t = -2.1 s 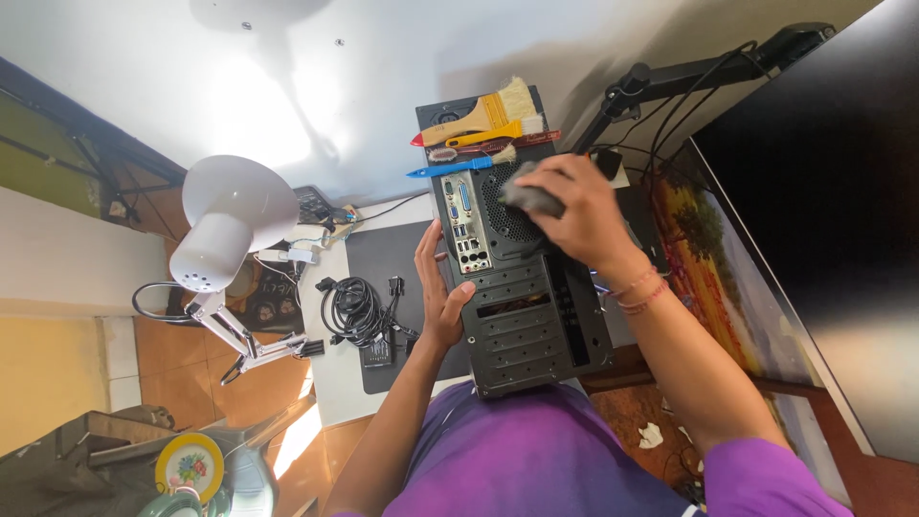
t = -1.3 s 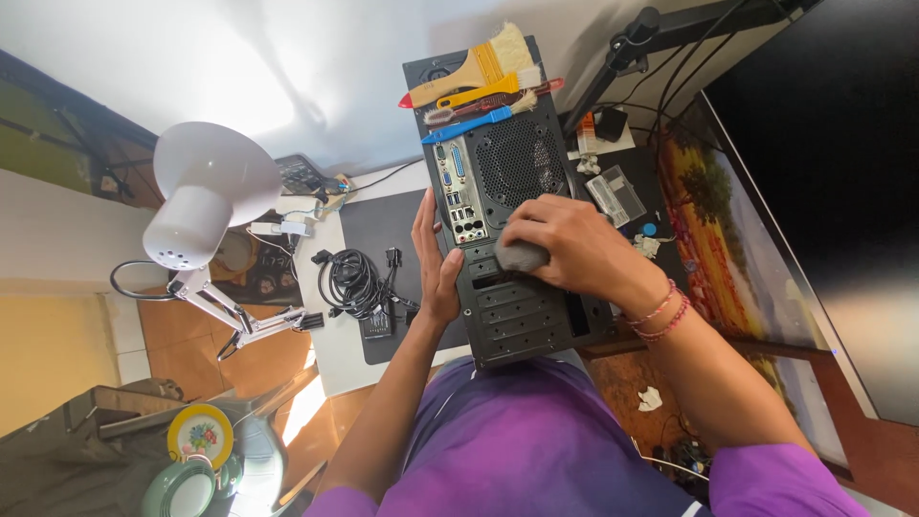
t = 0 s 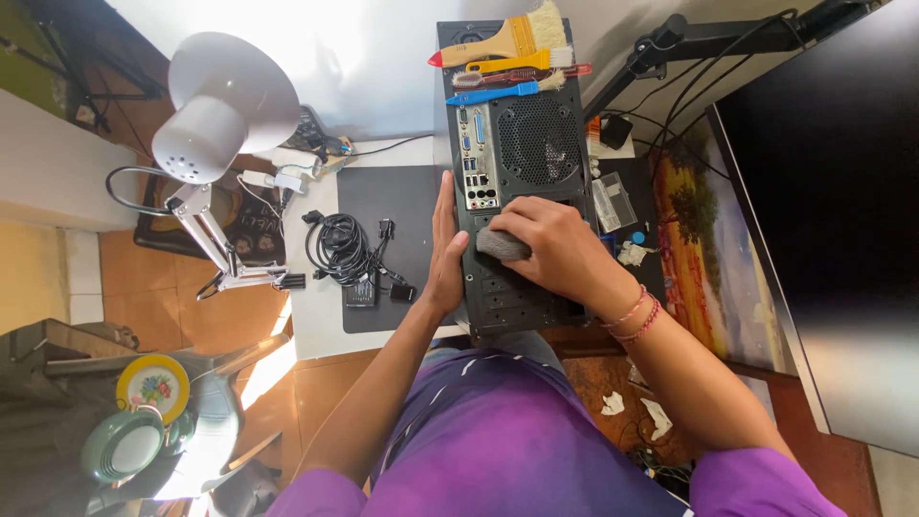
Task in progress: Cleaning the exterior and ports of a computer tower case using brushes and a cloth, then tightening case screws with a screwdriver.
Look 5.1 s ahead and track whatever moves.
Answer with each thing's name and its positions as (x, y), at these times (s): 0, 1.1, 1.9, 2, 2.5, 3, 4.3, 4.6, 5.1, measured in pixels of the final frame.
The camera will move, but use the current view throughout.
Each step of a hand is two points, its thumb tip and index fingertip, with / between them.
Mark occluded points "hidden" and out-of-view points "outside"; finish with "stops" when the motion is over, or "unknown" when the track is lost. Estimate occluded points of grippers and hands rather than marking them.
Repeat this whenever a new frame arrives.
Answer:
black computer tower case: (520, 184) (525, 189) (526, 194) (527, 193) (526, 178) (525, 173) (551, 197) stops
grey cleaning cloth: (501, 244) (506, 274) (546, 267) (542, 266) (525, 259) (566, 271) (558, 308) (524, 321) (558, 330)
left hand: (464, 235)/(444, 179) (476, 271)/(449, 202) (481, 270)/(451, 203) (480, 270)/(452, 203) (476, 259)/(450, 190) (474, 254)/(469, 187) (493, 269)/(517, 231) stops
right hand: (499, 255)/(495, 229) (508, 288)/(500, 262) (547, 280)/(542, 257) (540, 278)/(539, 258) (525, 271)/(522, 251) (555, 278)/(561, 259) (542, 323)/(558, 287) (507, 336)/(523, 298) (539, 342)/(557, 309)

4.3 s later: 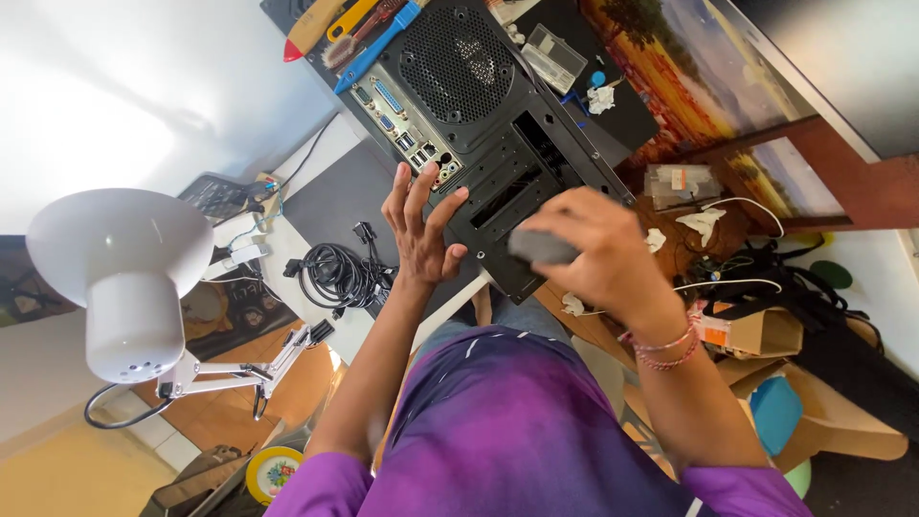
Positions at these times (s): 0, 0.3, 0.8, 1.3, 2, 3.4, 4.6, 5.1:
black computer tower case: (467, 136) (464, 136) (466, 139) (467, 135) (467, 137) (459, 119) (465, 112) (463, 93)
grey cleaning cloth: (541, 246) (519, 279) (553, 264) (578, 258) (553, 193) (612, 134) (595, 103) (566, 59)
left hand: (461, 243)/(458, 190) (462, 243)/(459, 189) (465, 246)/(464, 193) (465, 247)/(464, 194) (469, 241)/(464, 190) (471, 238)/(470, 187) (454, 191)/(440, 175) (499, 99)/(459, 54)
right hand: (536, 266)/(529, 227) (513, 301)/(503, 261) (544, 285)/(541, 247) (559, 271)/(568, 236) (542, 212)/(550, 184) (595, 146)/(602, 128) (580, 85)/(593, 87) (537, 63)/(554, 52)

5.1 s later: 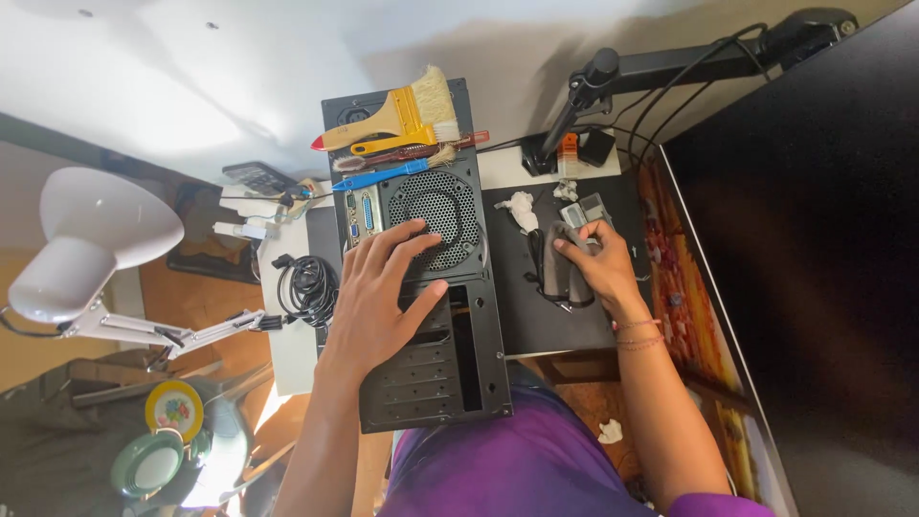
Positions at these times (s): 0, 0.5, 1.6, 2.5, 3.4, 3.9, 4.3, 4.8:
black computer tower case: (416, 266) (416, 278) (409, 286) (407, 294) (413, 262) (423, 256) (417, 263) (416, 268)
grey cleaning cloth: (566, 266) (548, 262) (557, 265) stops
bunch of cleaning brushes: (402, 139) (402, 139) (369, 157) (394, 188) (575, 271) (586, 269) (580, 272) (587, 284)
left hand: (444, 286)/(433, 237) (438, 283)/(416, 235) (425, 287)/(404, 240) (417, 273)/(385, 222) (530, 250)/(529, 224) (542, 245)/(535, 223) (535, 247)/(531, 224) (552, 237)/(546, 221)
right hand: (558, 244)/(577, 244) (541, 257)/(555, 245) (391, 193)/(370, 135) (439, 189)/(422, 159) (566, 283)/(576, 276) (581, 281)/(591, 276) (578, 289)/(588, 262) (531, 262)/(537, 251)

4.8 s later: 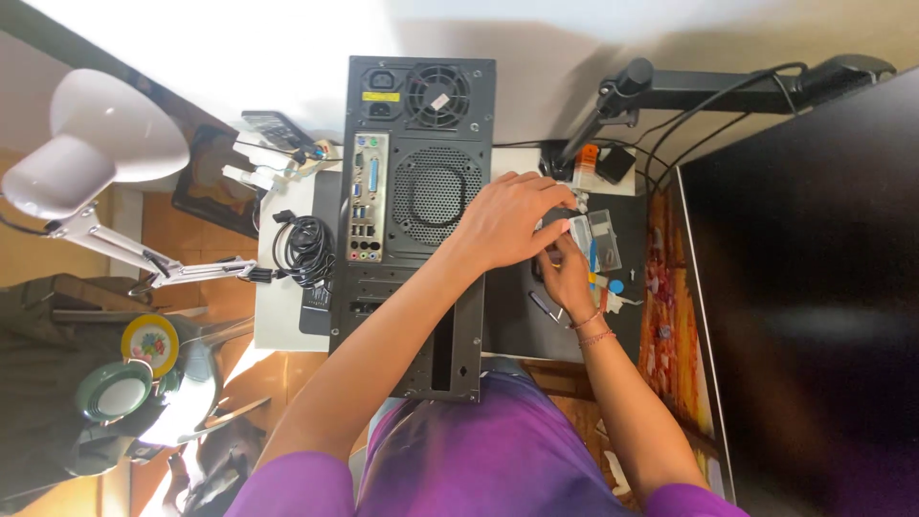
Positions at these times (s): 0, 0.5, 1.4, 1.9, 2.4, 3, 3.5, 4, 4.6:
black computer tower case: (416, 230) (428, 230) (375, 244) (379, 252) (383, 252) (387, 246) (395, 246) (434, 252) (451, 255)
left hand: (566, 227)/(563, 208) (497, 257)/(490, 183) (399, 249)/(339, 174) (375, 255)/(289, 180) (386, 284)/(312, 184) (387, 272)/(296, 184) (380, 268)/(304, 185) (391, 268)/(337, 188) (369, 257)/(338, 199)
right hand: (537, 250)/(546, 239) (501, 228)/(496, 214) (476, 229)/(476, 217) (495, 225)/(491, 224) (500, 223)/(485, 227) (503, 220)/(502, 232) (514, 224)/(518, 241) (557, 232)/(566, 248) (566, 235)/(587, 243)

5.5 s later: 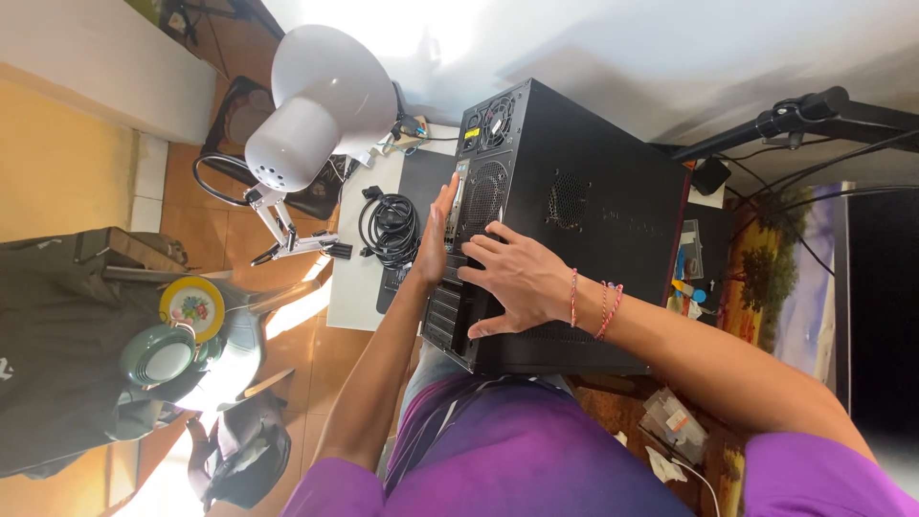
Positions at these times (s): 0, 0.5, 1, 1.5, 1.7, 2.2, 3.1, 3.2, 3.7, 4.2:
black computer tower case: (553, 233) (545, 235) (531, 231) (511, 209) (513, 206) (520, 207) (535, 236) (536, 236) (537, 233) (544, 235)
coiled black cables with power adapter: (391, 231) (391, 231) (391, 231) (386, 221) (387, 219) (387, 222) (384, 235) (384, 234) (385, 230) (400, 214)
left hand: (432, 204)/(453, 175) (429, 206)/(453, 175) (412, 209)/(418, 190) (426, 291)/(427, 260) (424, 293)/(423, 259) (405, 281)/(412, 263) (415, 278)/(410, 240) (415, 278)/(411, 240) (409, 280)/(416, 259) (410, 276)/(419, 258)
right hand: (470, 339)/(473, 275) (458, 369)/(463, 301) (479, 377)/(462, 291) (472, 365)/(463, 283) (471, 360)/(464, 280) (455, 349)/(452, 277) (452, 363)/(440, 304) (449, 358)/(438, 299) (438, 343)/(430, 286) (438, 343)/(430, 287)

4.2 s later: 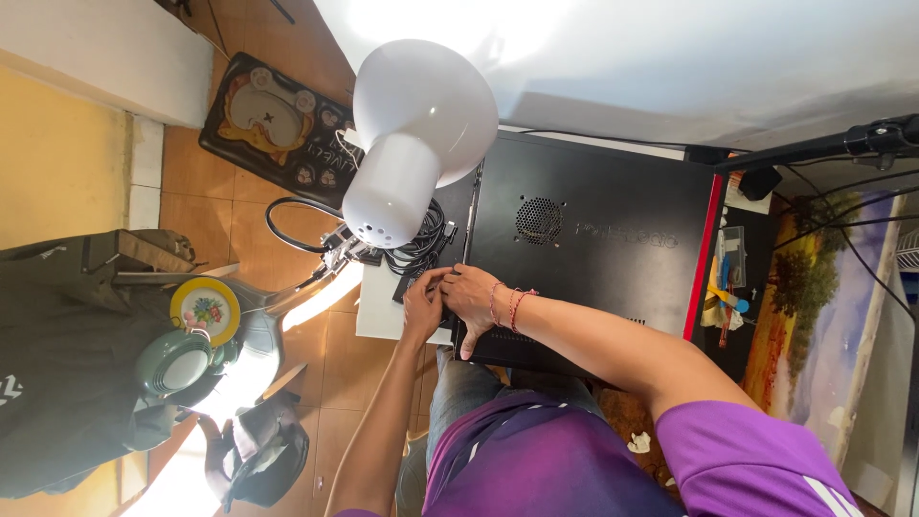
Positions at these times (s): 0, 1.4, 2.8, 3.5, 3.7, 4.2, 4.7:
black computer tower case: (589, 254) (571, 248) (551, 247) stops
blue-handled screwdriver: hidden hidden hidden (666, 320) (649, 319) (731, 301) (583, 256)
left hand: (438, 287)/(448, 269) (472, 222)/(475, 211) (724, 291)/(736, 273) (722, 297)/(724, 285) (719, 297)/(723, 286) (733, 304)/(743, 273) (582, 253)/(595, 247)
right hand: (472, 362)/(460, 300) (670, 283)/(728, 282) (706, 295)/(695, 297) (672, 328)/(683, 323) (655, 332)/(660, 319) (720, 310)/(730, 304) (617, 280)/(631, 262)

